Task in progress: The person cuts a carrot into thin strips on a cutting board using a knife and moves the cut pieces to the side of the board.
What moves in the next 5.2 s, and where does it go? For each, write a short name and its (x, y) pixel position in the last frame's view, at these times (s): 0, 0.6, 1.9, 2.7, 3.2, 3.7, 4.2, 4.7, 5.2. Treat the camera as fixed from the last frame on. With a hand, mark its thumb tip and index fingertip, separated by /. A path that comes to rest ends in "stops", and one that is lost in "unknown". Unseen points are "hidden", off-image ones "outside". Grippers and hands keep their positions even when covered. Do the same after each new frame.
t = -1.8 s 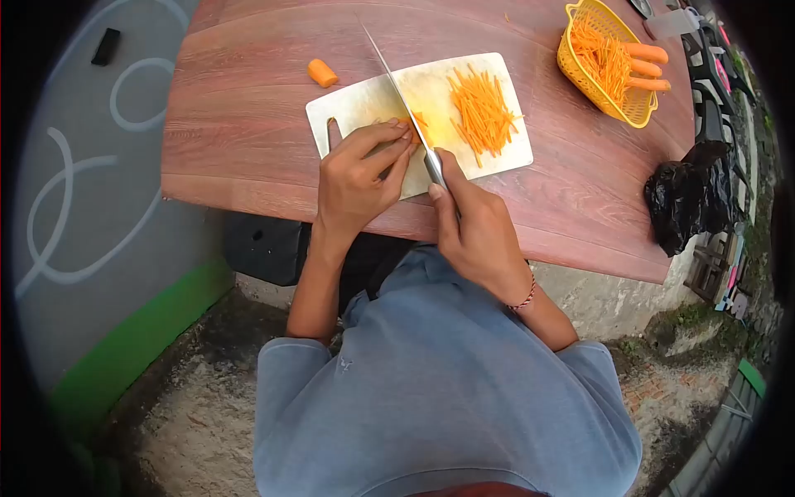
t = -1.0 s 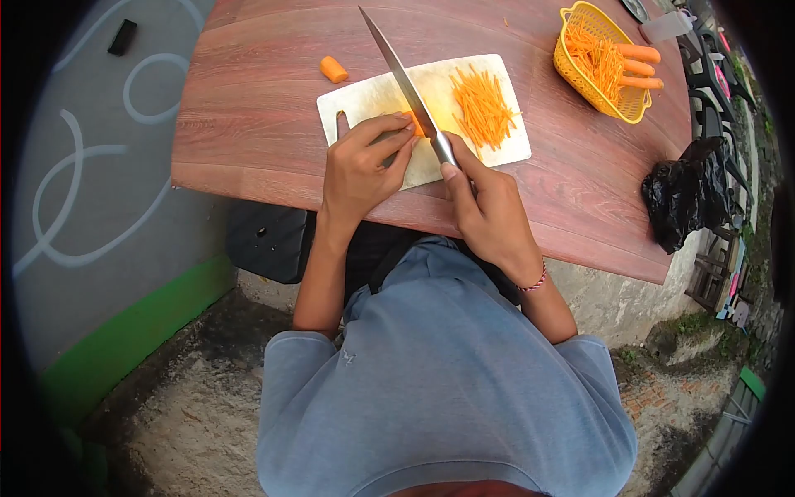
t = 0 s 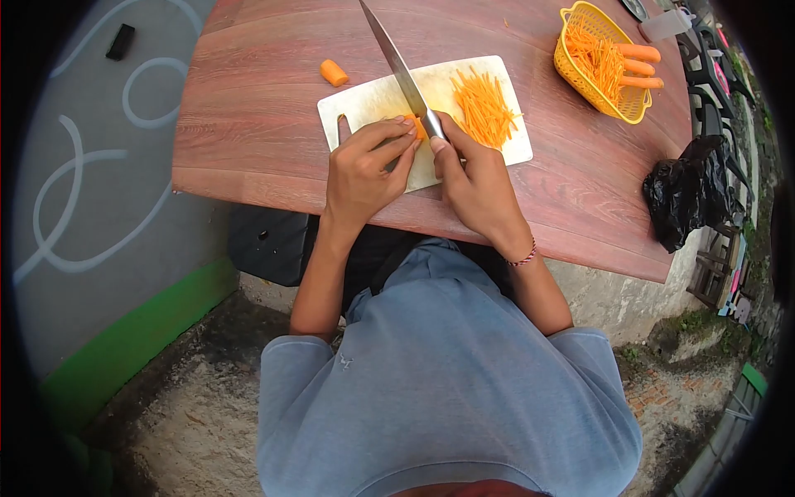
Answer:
kitchen knife: (412, 94) (416, 112) (408, 99) (422, 118) (418, 116) (412, 117) (409, 106) (419, 105) (412, 117)
right hand: (437, 144)/(431, 116) (441, 178)/(441, 144) (422, 152)/(428, 116) (447, 185)/(445, 153) (443, 187)/(444, 155) (430, 190)/(438, 150) (426, 171)/(434, 137) (446, 167)/(445, 137) (438, 186)/(442, 149)

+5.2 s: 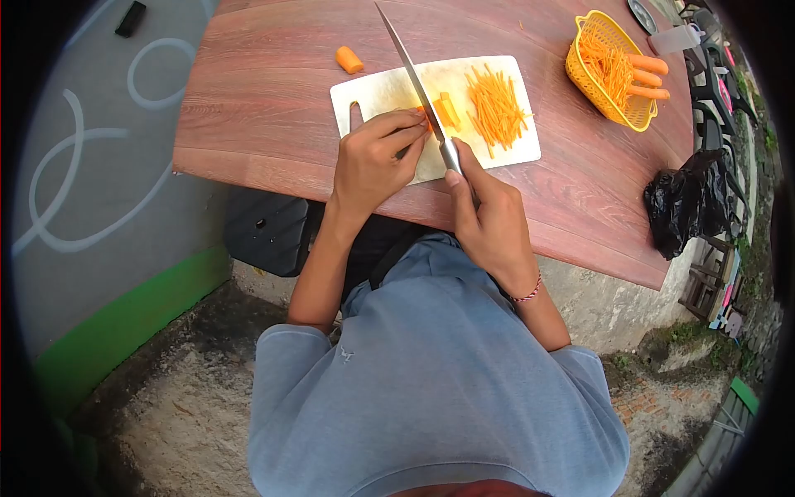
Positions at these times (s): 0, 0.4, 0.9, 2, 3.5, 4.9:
kitchen knife: (429, 108) (424, 107) (428, 87) (424, 109) (415, 108) (417, 110)
short carrot piece: (425, 118) (423, 116) (428, 118) (407, 119) stops
left hand: (421, 135)/(425, 123) (418, 134)/(422, 126) (419, 135)/(425, 124) (400, 133)/(397, 108) (402, 134)/(407, 114) (401, 133)/(407, 114)
right hand: (450, 178)/(456, 143) (441, 179)/(451, 140) (448, 133)/(445, 111) (446, 168)/(441, 142) (434, 174)/(436, 142) (439, 173)/(435, 144)

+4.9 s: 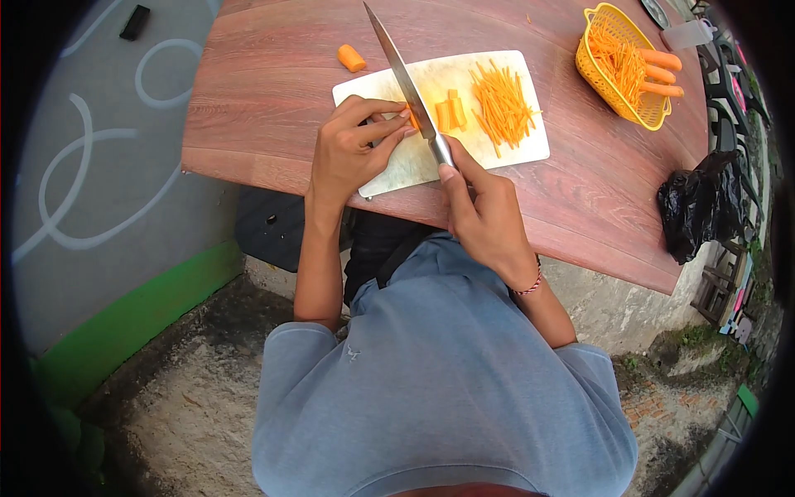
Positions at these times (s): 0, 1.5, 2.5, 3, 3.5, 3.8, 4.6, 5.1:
kitchen knife: (420, 108) (421, 106) (418, 105) (415, 105) (414, 104) (411, 102) (467, 124) (405, 133)
short carrot piece: (411, 117) (411, 119) (410, 118) (409, 116) (410, 116) (410, 116) (470, 183) (470, 183)
left hand: (405, 131)/(410, 112) (403, 130)/(406, 113) (402, 129)/(404, 116) (402, 129)/(405, 118) (401, 130)/(405, 117) (403, 130)/(404, 118) (407, 126)/(410, 112) (345, 121)/(384, 88)
right hand: (442, 173)/(439, 143) (444, 167)/(439, 138) (438, 171)/(437, 142) (434, 173)/(436, 142) (433, 171)/(436, 139) (432, 166)/(435, 137) (492, 200)/(490, 163) (446, 216)/(445, 166)

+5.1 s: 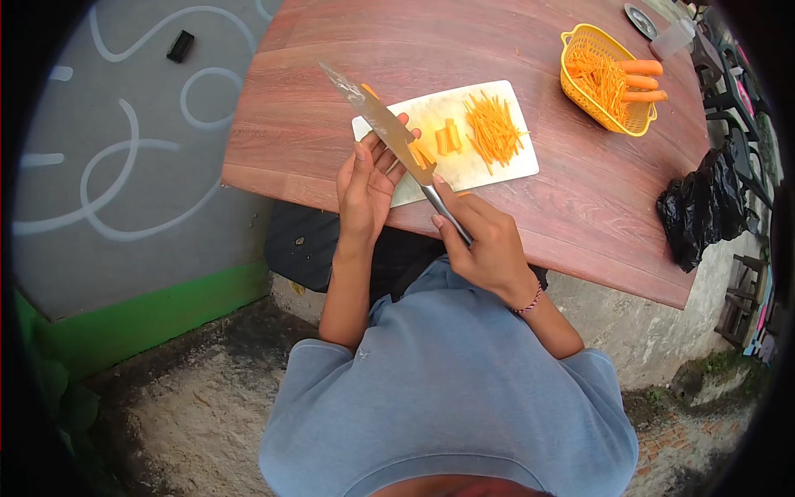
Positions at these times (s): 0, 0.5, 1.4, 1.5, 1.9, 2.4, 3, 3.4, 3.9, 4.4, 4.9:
kitchen knife: (404, 152) (429, 141) (464, 124) (466, 125) (466, 126) (406, 156) (454, 140) (484, 136) (477, 139) (451, 142) (420, 168)
thin carrot slice: (417, 152) (393, 148) (408, 144) (408, 144) (408, 144) (409, 142) (409, 139) (409, 143) (409, 147) (409, 139) hidden
left hand: (356, 141)/(389, 117) (389, 153)/(381, 134) (458, 207)/(458, 196) (459, 208)/(456, 197) (455, 206)/(455, 197) (436, 182)/(432, 149) (415, 153)/(412, 144) (449, 145)/(441, 126) (432, 143)/(431, 134) (405, 140)/(402, 117) (440, 170)/(427, 133)
right hand: (439, 221)/(436, 177) (452, 206)/(451, 167) (483, 191)/(492, 156) (483, 192)/(493, 156) (484, 190)/(491, 155) (457, 216)/(452, 177) (480, 207)/(482, 169) (501, 205)/(502, 167) (494, 206)/(495, 169) (475, 207)/(473, 173) (457, 230)/(449, 192)

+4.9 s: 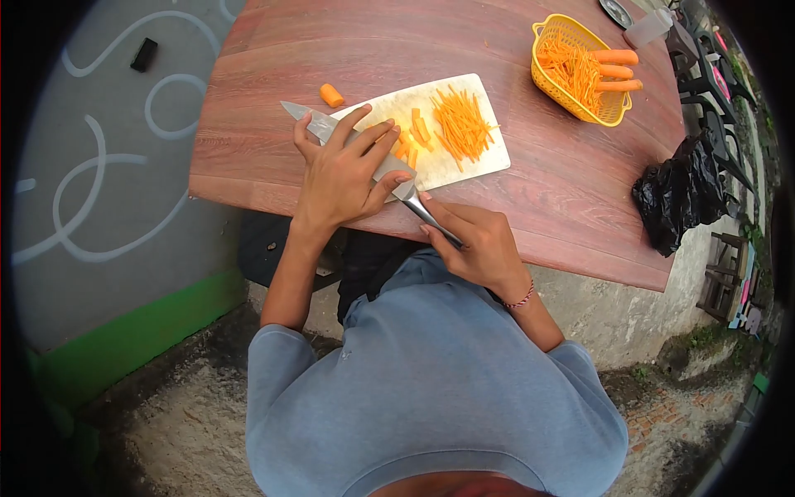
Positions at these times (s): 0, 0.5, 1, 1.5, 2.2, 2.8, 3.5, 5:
kitchen knife: (388, 170) (475, 136) (478, 134) (457, 137) (468, 137) (471, 144) (448, 166) (439, 147)
bunch of flat carrot slices: (411, 140) (415, 137) (416, 138) (400, 137) (382, 140) (407, 126) (378, 143) (380, 138)
left hand: (408, 171)/(393, 133) (419, 133)/(421, 112) (412, 133)/(416, 124) (384, 139)/(384, 120) (381, 150)/(383, 141) (416, 140)/(412, 128) (413, 174)/(411, 158) (421, 170)/(417, 142)
right hand: (429, 231)/(419, 194) (489, 209)/(499, 174) (490, 208)/(501, 170) (474, 210)/(478, 171) (485, 211)/(489, 172) (487, 216)/(492, 176) (473, 228)/(471, 199) (462, 202)/(460, 173)

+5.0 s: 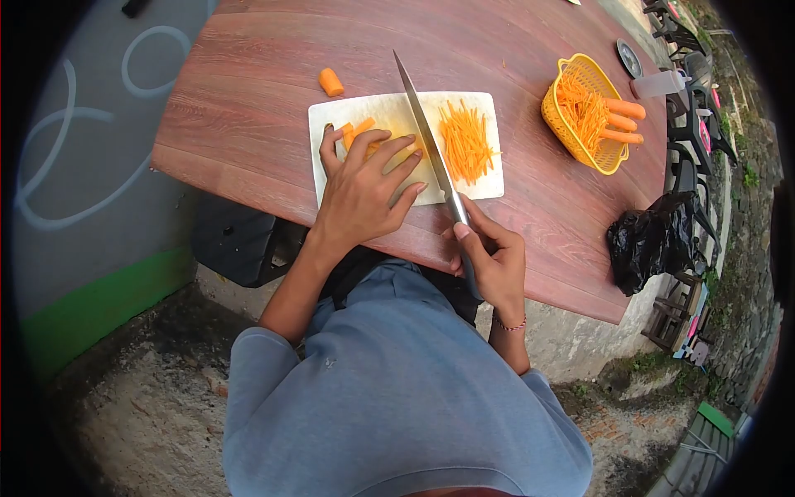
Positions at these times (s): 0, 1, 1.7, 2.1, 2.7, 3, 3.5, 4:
kitchen knife: (440, 165) (443, 178) (440, 174) (438, 183) (436, 134) (435, 152) (434, 163) (427, 125)
right hand: (455, 228)/(456, 196) (458, 242)/(460, 209) (453, 237)/(454, 205) (448, 248)/(449, 215) (449, 186)/(445, 163) (444, 208)/(447, 178) (440, 225)/(445, 198) (439, 180)/(443, 156)

